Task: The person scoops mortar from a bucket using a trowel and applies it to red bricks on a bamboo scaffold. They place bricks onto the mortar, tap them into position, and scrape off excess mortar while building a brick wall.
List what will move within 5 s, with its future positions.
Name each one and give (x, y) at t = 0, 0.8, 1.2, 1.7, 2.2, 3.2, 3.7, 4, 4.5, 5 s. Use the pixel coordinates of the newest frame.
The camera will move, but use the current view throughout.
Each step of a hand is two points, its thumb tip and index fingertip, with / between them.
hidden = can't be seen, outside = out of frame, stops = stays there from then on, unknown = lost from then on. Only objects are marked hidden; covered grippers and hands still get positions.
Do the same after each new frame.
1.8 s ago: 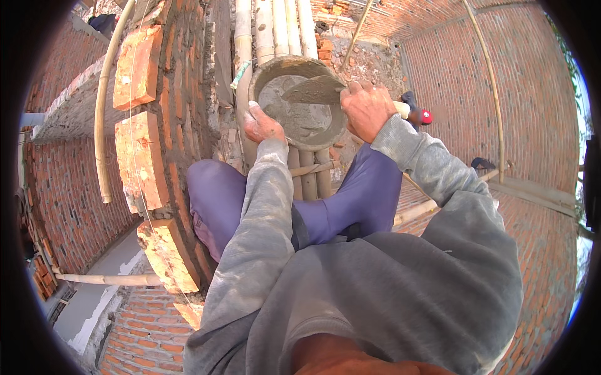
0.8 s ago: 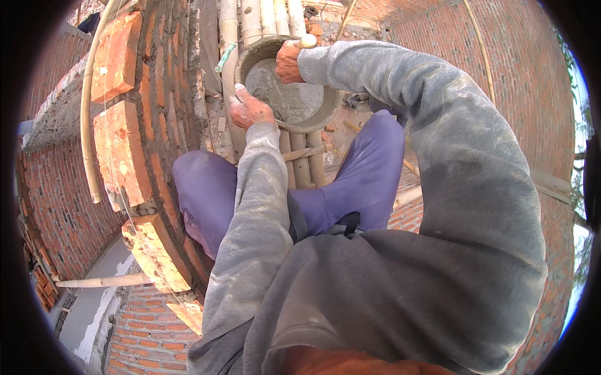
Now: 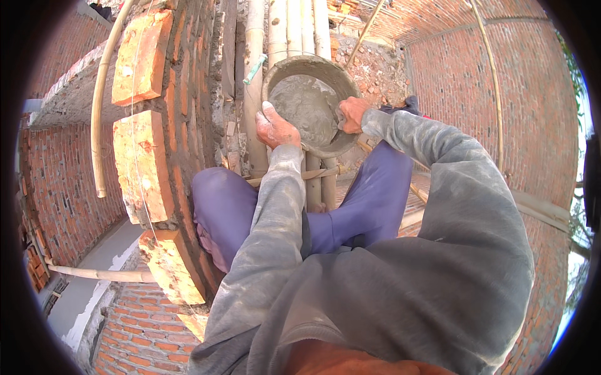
mortar bucket with wire handle and teal grip: (311, 106) (313, 105) (312, 104) (277, 92) (244, 82) (274, 94) (294, 101) (310, 100) (294, 99) (293, 31)
steel trowel with pale wooden handle: (340, 112) (320, 111) (325, 119) (338, 112) stops
left hand: (263, 103)/(272, 110) (261, 102)/(263, 111) (288, 58)/(294, 39) (235, 67)/(237, 55) (217, 60)/(214, 49) (242, 62)/(244, 52) (258, 50)/(249, 42) (300, 45)/(291, 39) (261, 60)/(248, 57) (253, 6)/(239, 8)
right hand: (346, 122)/(347, 114) (333, 120)/(328, 111) (330, 125)/(328, 111) (380, 130)/(374, 128) (325, 149)/(325, 152) (326, 174)/(334, 171) (338, 167)/(336, 165) (354, 138)/(354, 130) (298, 136)/(300, 125) (298, 69)/(304, 53)

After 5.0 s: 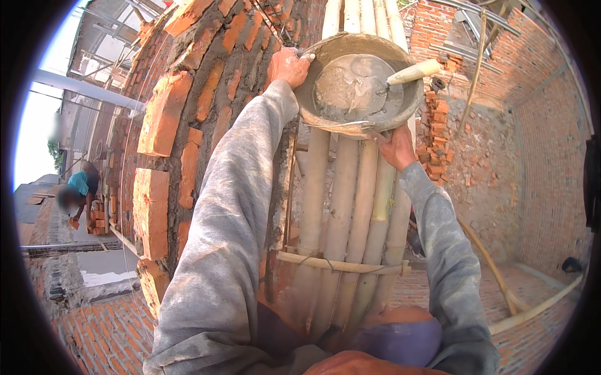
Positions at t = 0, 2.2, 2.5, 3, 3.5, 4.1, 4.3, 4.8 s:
mortar bucket with rope-tied handle: hidden (403, 230) (408, 238) (462, 257) (430, 259) (373, 211) (375, 215) (375, 215)
left hand: (311, 57)/(300, 60) (208, 51)/(211, 30) (219, 53)/(216, 35) (274, 88)/(269, 71) (421, 192)/(411, 176) (340, 201)/(337, 167) (339, 112)/(322, 110) (319, 89)/(314, 82)
right hand: (370, 136)/(379, 115) (421, 240)/(416, 240) (434, 246)/(428, 249) (497, 266)/(490, 278) (523, 299)/(514, 313) (347, 342)/(369, 324) (353, 311)/(369, 288) (406, 63)/(425, 59)

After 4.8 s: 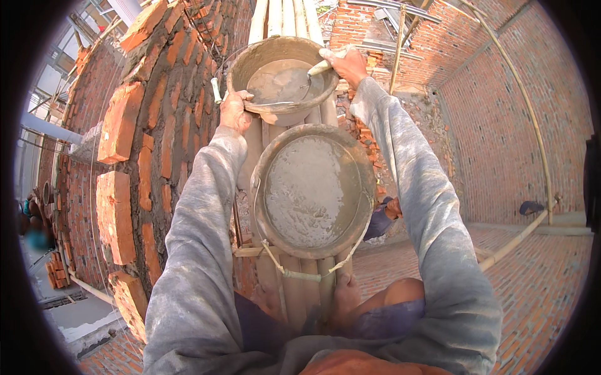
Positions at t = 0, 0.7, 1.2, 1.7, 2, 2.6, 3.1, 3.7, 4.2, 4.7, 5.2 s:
mortar bucket with wire handle and teal grip: (282, 80) (284, 64) (282, 109) (292, 125) (290, 116) (292, 89) (278, 87) (291, 72) (287, 79) stops
steel trowel with pale wooden handle: (317, 69) (320, 80) (323, 121) (348, 156) (372, 114) (356, 123) (384, 167) (336, 186) (376, 151) (343, 204) (324, 178)
left hand: (248, 93)/(243, 88) (227, 61)/(228, 43) (216, 74)/(225, 48) (238, 81)/(255, 36) (233, 69)/(248, 35) (239, 46)/(249, 32) (230, 69)/(232, 65) (255, 63)/(252, 63) (283, 139)/(283, 135) (269, 152)/(272, 152) (264, 160)/(268, 159)
right hand: (323, 60)/(339, 54) (343, 80)/(349, 91) (349, 147)/(352, 142) (380, 188)/(384, 165) (402, 171)/(404, 146) (405, 165)/(401, 132) (449, 206)/(445, 167) (325, 200)/(336, 182) (422, 110)/(406, 132) (355, 213)/(364, 221) (318, 175)/(327, 188)

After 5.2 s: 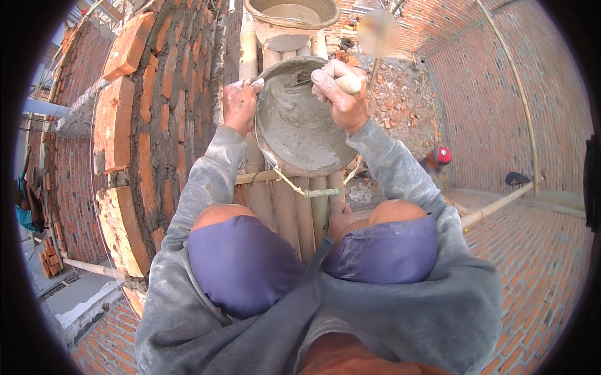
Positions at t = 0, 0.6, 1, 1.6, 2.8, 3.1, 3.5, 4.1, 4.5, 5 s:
steel trowel with pale wooden handle: (321, 82) (327, 102) (316, 123) (356, 88) (375, 93) (375, 101) (81, 20) (97, 33) (107, 50) hidden
mortar bucket with rope-tied handle: (308, 116) (311, 116) (308, 116) (287, 131) stops
left hand: (261, 82)/(264, 83) (266, 83)/(266, 85) (264, 84)/(266, 84) (277, 48)/(275, 39) (117, 70)/(120, 68) (122, 63)/(128, 62) (121, 64)/(125, 65) (122, 58)/(127, 58) stops
right hand: (318, 69)/(325, 84) (316, 100)/(336, 110) (318, 106)/(335, 118) (369, 67)/(378, 89) (418, 114)/(416, 109) (415, 137)/(418, 130) (119, 18)/(130, 18) (117, 37)/(120, 16) (121, 56)/(137, 40) (99, 11)/outside

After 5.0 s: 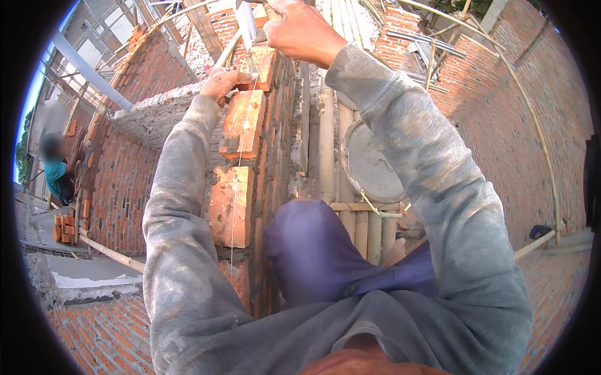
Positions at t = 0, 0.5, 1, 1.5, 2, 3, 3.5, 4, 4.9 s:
steel trowel with pale wooden handle: (254, 17) (251, 31) (256, 39) (252, 33) (250, 50) (328, 57) (298, 78) (315, 104) (403, 175)
left hand: (250, 77)/(243, 79) (267, 84)/(246, 78) (264, 83)/(241, 63) (265, 83)/(246, 71) (230, 120)/(228, 111) (240, 76)/(235, 57) (260, 70)/(250, 57) (260, 65)/(254, 69) outside
right hand: (274, 30)/(277, 25) (277, 38)/(271, 26) (274, 63)/(278, 55) (264, 57)/(267, 52) (283, 83)/(275, 65) (330, 86)/(336, 91) (306, 92)/(302, 91) (332, 115)/(342, 123) (443, 164)/(436, 169)

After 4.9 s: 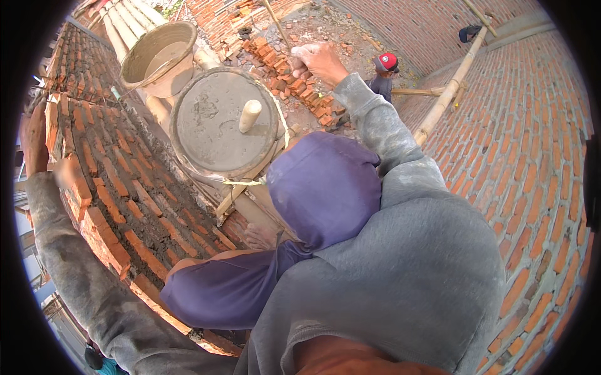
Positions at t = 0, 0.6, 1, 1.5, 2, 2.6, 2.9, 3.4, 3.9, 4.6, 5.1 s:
steel trowel with pale wooden handle: (248, 120) (248, 120) (248, 120) (248, 120) (248, 120) (248, 122) (233, 28) (80, 110) (67, 127) (73, 112) (215, 66)
left hand: (44, 96)/(44, 90) (148, 143)/(140, 139) (161, 120)/(169, 125) (152, 107)/(144, 112) (155, 84)/(148, 84) (143, 97)/(139, 93) (87, 44)/(82, 48) unknown
right hand: (296, 56)/(294, 67) (329, 129)/(331, 128) (280, 138)/(271, 106) (336, 95)/(334, 96) (321, 94)/(320, 95) (269, 108)/(266, 106) outside (93, 68)/(106, 53) (70, 101)/(79, 85) (87, 85)/(89, 74) (253, 27)/(231, 18)

